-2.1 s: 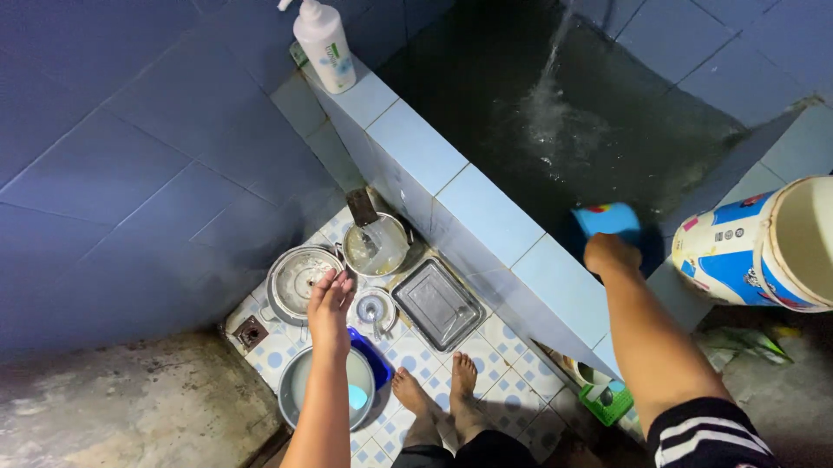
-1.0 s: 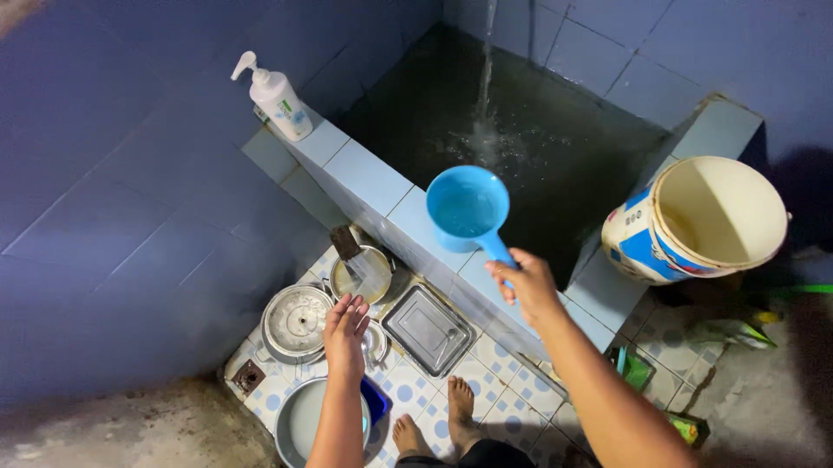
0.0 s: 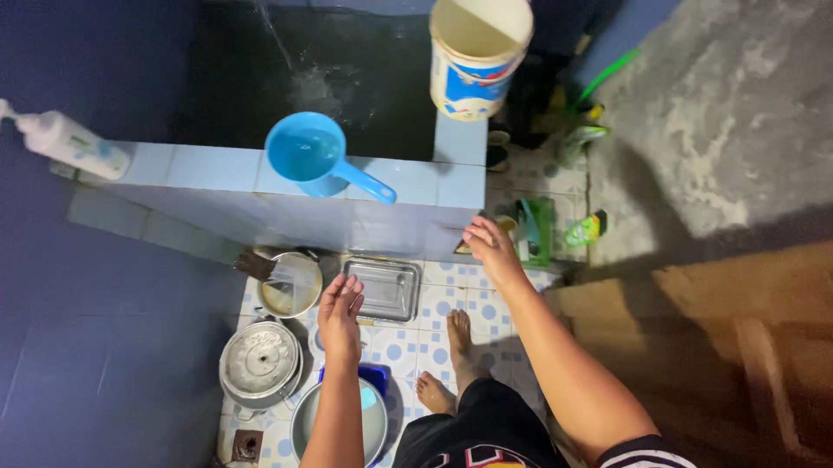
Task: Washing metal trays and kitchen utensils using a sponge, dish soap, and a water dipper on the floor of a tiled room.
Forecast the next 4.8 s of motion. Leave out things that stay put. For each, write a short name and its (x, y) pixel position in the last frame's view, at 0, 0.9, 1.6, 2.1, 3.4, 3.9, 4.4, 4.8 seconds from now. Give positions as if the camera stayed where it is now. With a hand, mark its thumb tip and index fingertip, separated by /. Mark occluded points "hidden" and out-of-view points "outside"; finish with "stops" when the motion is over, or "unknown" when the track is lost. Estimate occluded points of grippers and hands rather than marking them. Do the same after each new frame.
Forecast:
yellow sponge: hidden (553, 222) (553, 222) (553, 222) hidden (518, 232) stops
left hand: (346, 292)/(343, 277) (437, 277)/(430, 261) (449, 281)/(442, 266) (446, 274)/(444, 263) (443, 268)/(441, 258) stops
right hand: (470, 235)/(473, 220) (619, 262)/(617, 254) (571, 272)/(573, 264) (531, 253)/(534, 246) (539, 201)/(540, 200) (528, 209)/(529, 207) (529, 213)/(527, 207) (527, 212)/(536, 208)

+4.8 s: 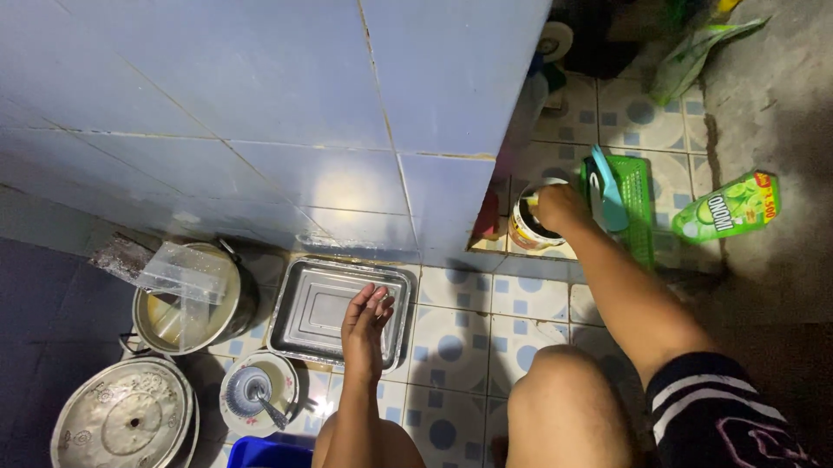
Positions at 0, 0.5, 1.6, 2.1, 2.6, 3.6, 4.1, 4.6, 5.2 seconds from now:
yellow sponge: (532, 200) hidden (555, 204) hidden hidden hidden hidden (566, 243) (390, 339)
left hand: (369, 301)/(371, 285) (371, 303)/(374, 288) (364, 307)/(371, 292) (365, 308)/(372, 293) (360, 310)/(369, 298) (345, 333)/(352, 315) (336, 333)/(340, 317) (324, 319)/(331, 310) (391, 339)/(390, 337)
right hand: (530, 212)/(544, 206) (538, 216)/(539, 218) (540, 210)/(559, 200) (537, 215)/(543, 215) (539, 222)/(549, 217) unknown

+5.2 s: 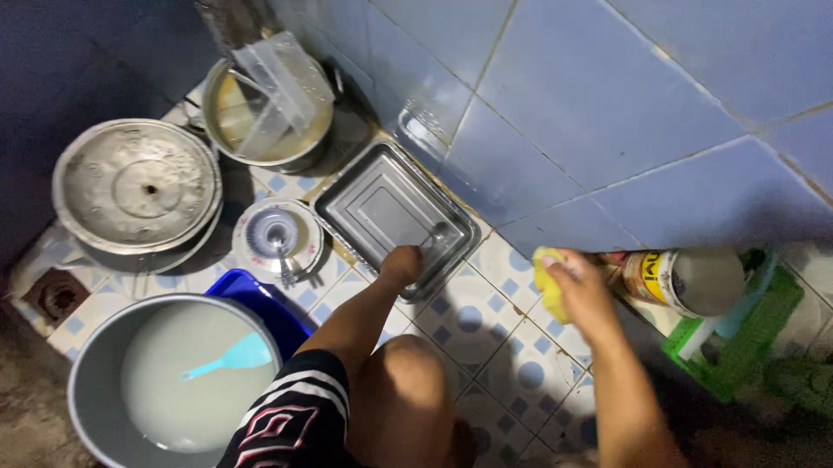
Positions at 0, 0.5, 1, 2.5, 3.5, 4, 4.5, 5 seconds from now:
yellow sponge: (551, 281) (555, 306) (526, 293) (372, 209) (380, 210) (387, 210) (379, 215) (374, 236)
metal spoon: (433, 238) (429, 239) (426, 238) (342, 231) (357, 233) (361, 237) (358, 222) (341, 221)
left hand: (419, 261)/(417, 258) (425, 258)/(419, 257) (418, 254)/(422, 258) (332, 255)/(339, 266) (350, 254)/(358, 266) (353, 253)/(361, 264) (353, 250)/(362, 262) (344, 225)/(345, 220)
right hand: (549, 263)/(541, 261) (551, 287)/(550, 279) (521, 273)/(520, 269) (380, 186)/(366, 186) (379, 215)/(384, 201) (382, 201)/(382, 189) (375, 205)/(371, 204) (363, 233)/(363, 233)

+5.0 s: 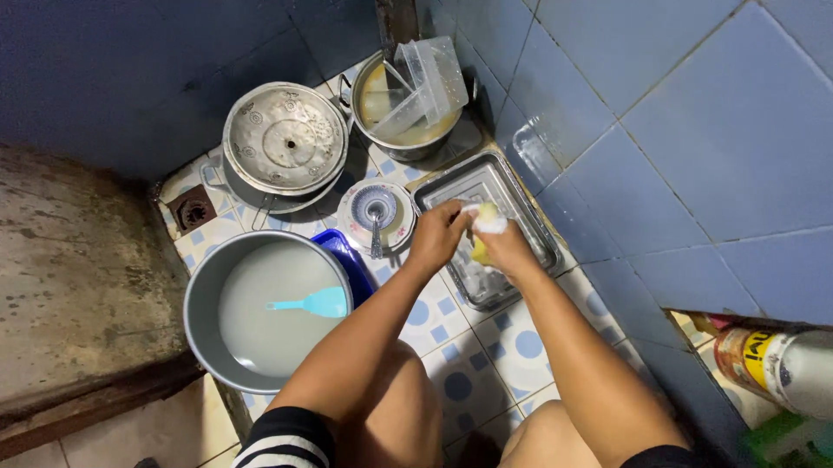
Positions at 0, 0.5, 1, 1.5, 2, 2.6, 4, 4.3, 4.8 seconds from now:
yellow sponge: (484, 231) (500, 259) (553, 270) (568, 281) (573, 287) (578, 274) outside hidden hidden
rectangular metal tray: (487, 230) (487, 230) (487, 230) (475, 217) (477, 222) (483, 225) (689, 100) hidden hidden
metal spoon: (469, 211) (442, 222) (422, 260) (444, 244) stops
left hand: (473, 214)/(471, 210) (443, 234)/(449, 234) (419, 302)/(416, 291) (450, 286)/(448, 282) (475, 268)/(474, 275) (459, 251)/(465, 259) (436, 296)/(462, 308) (418, 372)/(392, 408) unknown
right hand: (476, 226)/(474, 227) (483, 261)/(497, 261) (542, 269)/(547, 257) (555, 278)/(562, 271) (560, 285)/(569, 275) (562, 272)/(569, 264) outside unknown

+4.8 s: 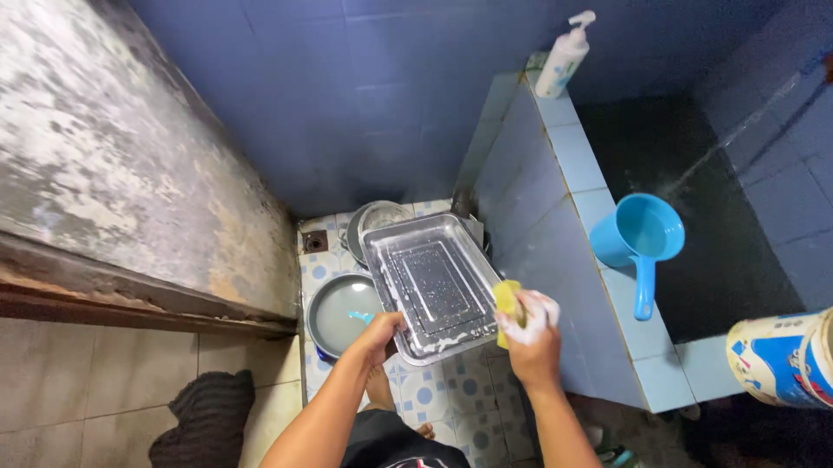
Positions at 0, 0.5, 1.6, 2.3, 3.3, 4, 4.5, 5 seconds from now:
yellow sponge: (509, 312) (409, 274) (443, 177) (457, 166) (449, 148) (453, 192) (399, 177) (420, 273)
rectangular metal tray: (433, 285) (402, 227) (443, 99) (419, 75) (444, 174) (447, 171) (459, 174) (432, 163)
left hand: (406, 320)/(409, 322) (385, 286)/(386, 266) (395, 209)/(379, 172) (398, 197)/(375, 164) (419, 259)/(403, 226) (416, 259)/(406, 221) (419, 265)/(411, 229) (405, 254)/(391, 224)
right hand: (503, 311)/(521, 296) (418, 294)/(407, 262) (452, 200)/(442, 171) (456, 183)/(452, 162) (443, 169)/(450, 160) (463, 215)/(458, 195) (408, 200)/(407, 194) (442, 291)/(424, 283)

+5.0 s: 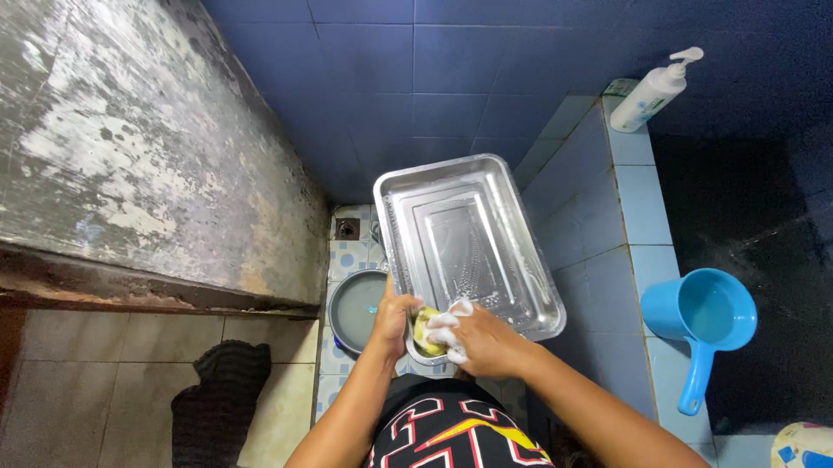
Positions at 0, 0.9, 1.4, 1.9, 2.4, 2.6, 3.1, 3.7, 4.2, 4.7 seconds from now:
yellow sponge: (431, 330) (464, 231) (415, 257) (429, 334) (447, 335) (444, 337) (496, 311) (507, 305) (463, 326) (446, 332)
rectangular metal tray: (466, 252) (457, 266) (462, 264) (450, 251) (455, 253) (455, 246) (448, 244) (445, 242) (450, 243) (452, 242)
right hand: (451, 356)/(433, 342) (454, 263)/(458, 229) (426, 280)/(417, 251) (442, 353)/(432, 341) (463, 346)/(462, 340) (451, 347)/(450, 335) (502, 322)/(509, 321) (516, 316)/(517, 315) (473, 337)/(475, 324) (458, 347)/(445, 327)

